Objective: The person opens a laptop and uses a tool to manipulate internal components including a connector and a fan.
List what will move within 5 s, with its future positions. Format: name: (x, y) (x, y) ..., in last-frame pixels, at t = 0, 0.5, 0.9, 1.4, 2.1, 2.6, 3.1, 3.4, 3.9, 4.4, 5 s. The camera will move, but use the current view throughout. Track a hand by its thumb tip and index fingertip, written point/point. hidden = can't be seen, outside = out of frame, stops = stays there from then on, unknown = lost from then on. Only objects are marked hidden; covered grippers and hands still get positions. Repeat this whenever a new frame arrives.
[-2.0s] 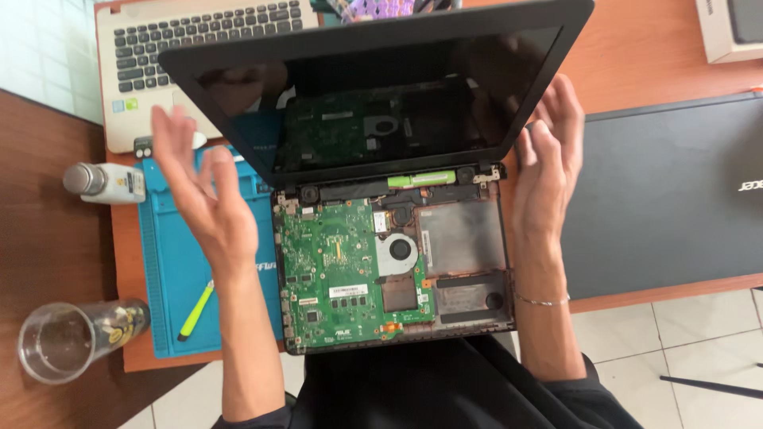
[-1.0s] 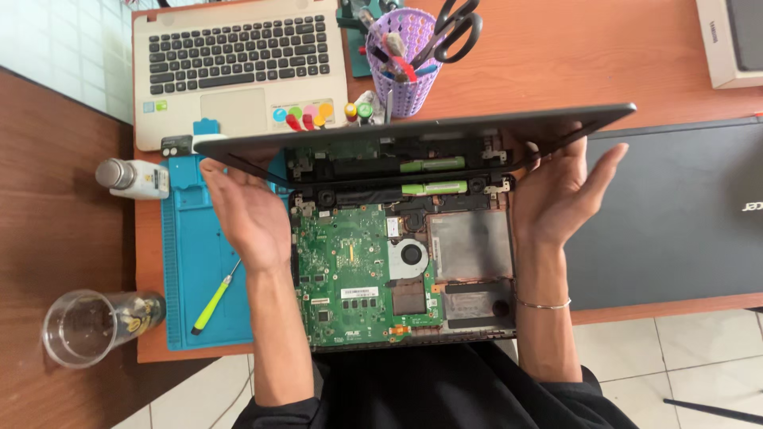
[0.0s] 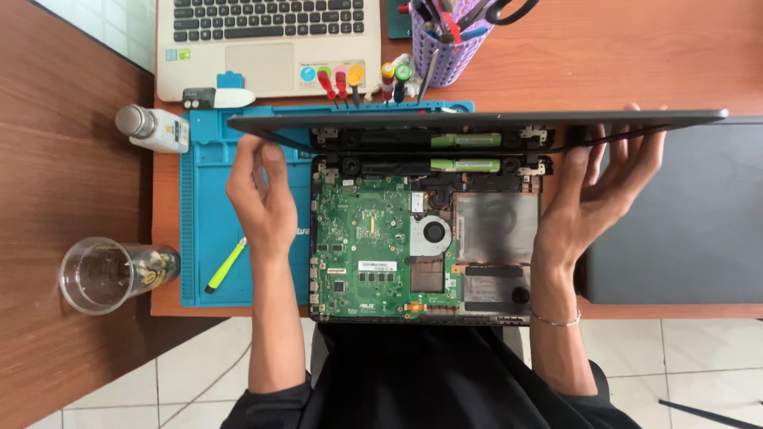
black laptop with exposed motherboard: (423, 191) (419, 180) (421, 181) (431, 172) stops
left hand: (271, 145)/(281, 147) (268, 109)/(266, 120) (283, 116)/(278, 114) (304, 147)/(297, 144) (344, 191)/(339, 188) stops
right hand: (574, 148)/(652, 124) (542, 159)/(616, 116) (526, 166)/(605, 95) (540, 153)/(551, 124) (364, 202)/(359, 184) (362, 194)/(361, 183) stops

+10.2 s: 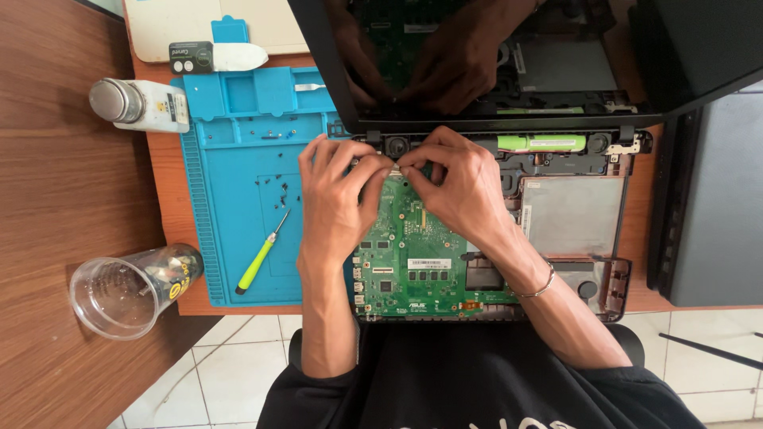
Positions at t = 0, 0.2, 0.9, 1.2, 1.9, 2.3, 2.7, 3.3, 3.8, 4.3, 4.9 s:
left hand: (387, 169)/(387, 165) (391, 168)/(389, 165) (384, 173)/(386, 170) (379, 172)/(386, 168) (384, 171)/(388, 170) (382, 173)/(386, 170) (369, 180)/(386, 170) (378, 177)/(385, 174) (385, 177)/(389, 174) stops
right hand: (408, 171)/(404, 162) (408, 169)/(404, 162) (408, 173)/(404, 164) (408, 172)/(403, 163) (409, 173)/(406, 165) (409, 173)/(405, 164) (410, 171)/(405, 162) (409, 174)/(403, 164) (410, 173)/(404, 163) (412, 173)/(408, 162) (409, 191)/(408, 164)

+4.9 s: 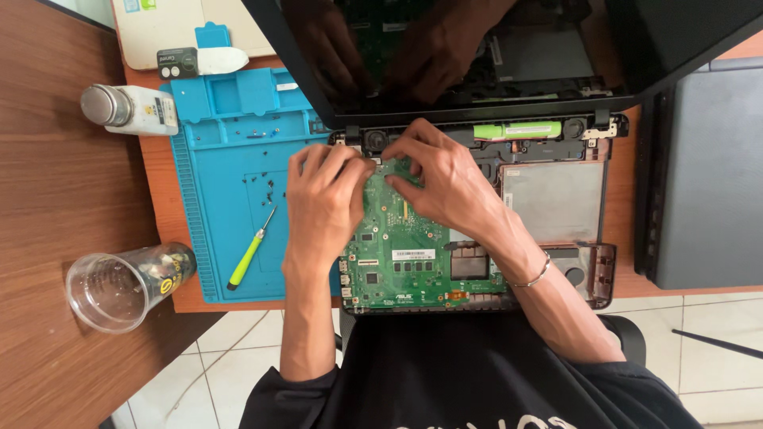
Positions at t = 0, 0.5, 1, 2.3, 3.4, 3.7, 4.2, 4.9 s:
right hand: (393, 183)/(390, 157) (389, 187)/(387, 156) (392, 188)/(392, 159) (387, 168)/(388, 160) (400, 169)/(387, 149) stops

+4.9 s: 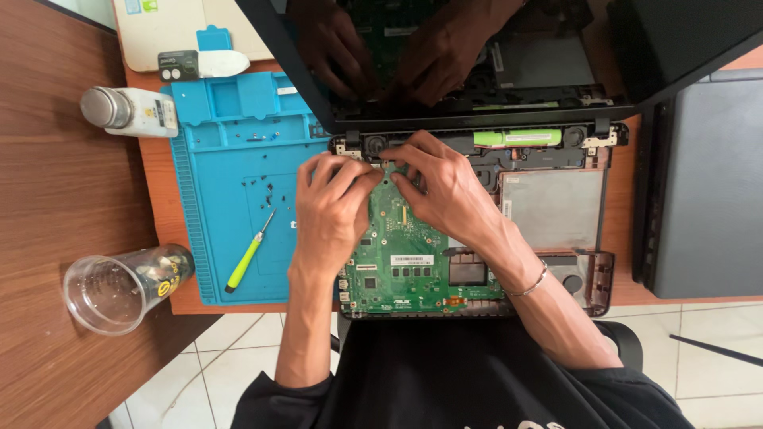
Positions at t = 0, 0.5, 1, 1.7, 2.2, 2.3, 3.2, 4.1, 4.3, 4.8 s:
left hand: (368, 187)/(378, 173) (370, 189)/(363, 171) (371, 181)/(372, 174) (370, 185)/(379, 170) (369, 188)/(377, 175) (370, 188)/(379, 173) (384, 216)/(379, 193) (367, 191)/(368, 160) (369, 188)/(370, 162) (376, 187)/(370, 165)
right hand: (400, 178)/(383, 154) (396, 178)/(385, 154) (398, 178)/(384, 153) (401, 177)/(384, 152) (400, 178)/(384, 152) (399, 179)/(384, 153) (396, 185)/(377, 168) (408, 205)/(382, 177) (410, 208)/(380, 178) (414, 215)/(386, 183)

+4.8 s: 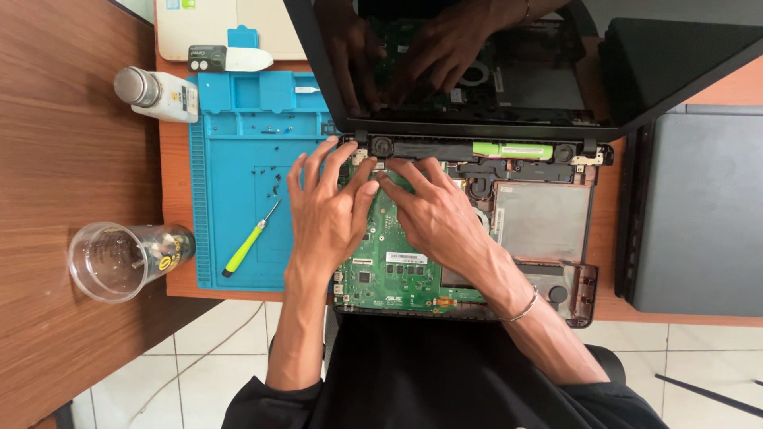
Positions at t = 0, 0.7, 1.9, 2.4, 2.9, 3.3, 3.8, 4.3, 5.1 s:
left hand: (374, 180)/(370, 161) (404, 187)/(393, 155) (435, 206)/(435, 176) (430, 199)/(433, 167) (430, 201)/(430, 166) (429, 202)/(431, 166) (433, 204)/(432, 168) (430, 204)/(431, 168) (426, 203)/(427, 166)
right hand: (408, 211)/(385, 178) (457, 216)/(448, 171) (472, 211)/(458, 170) (469, 207)/(449, 166) (465, 208)/(443, 166) (467, 207)/(446, 167) (464, 210)/(443, 168) (467, 205)/(451, 168) (449, 167)/(452, 150)

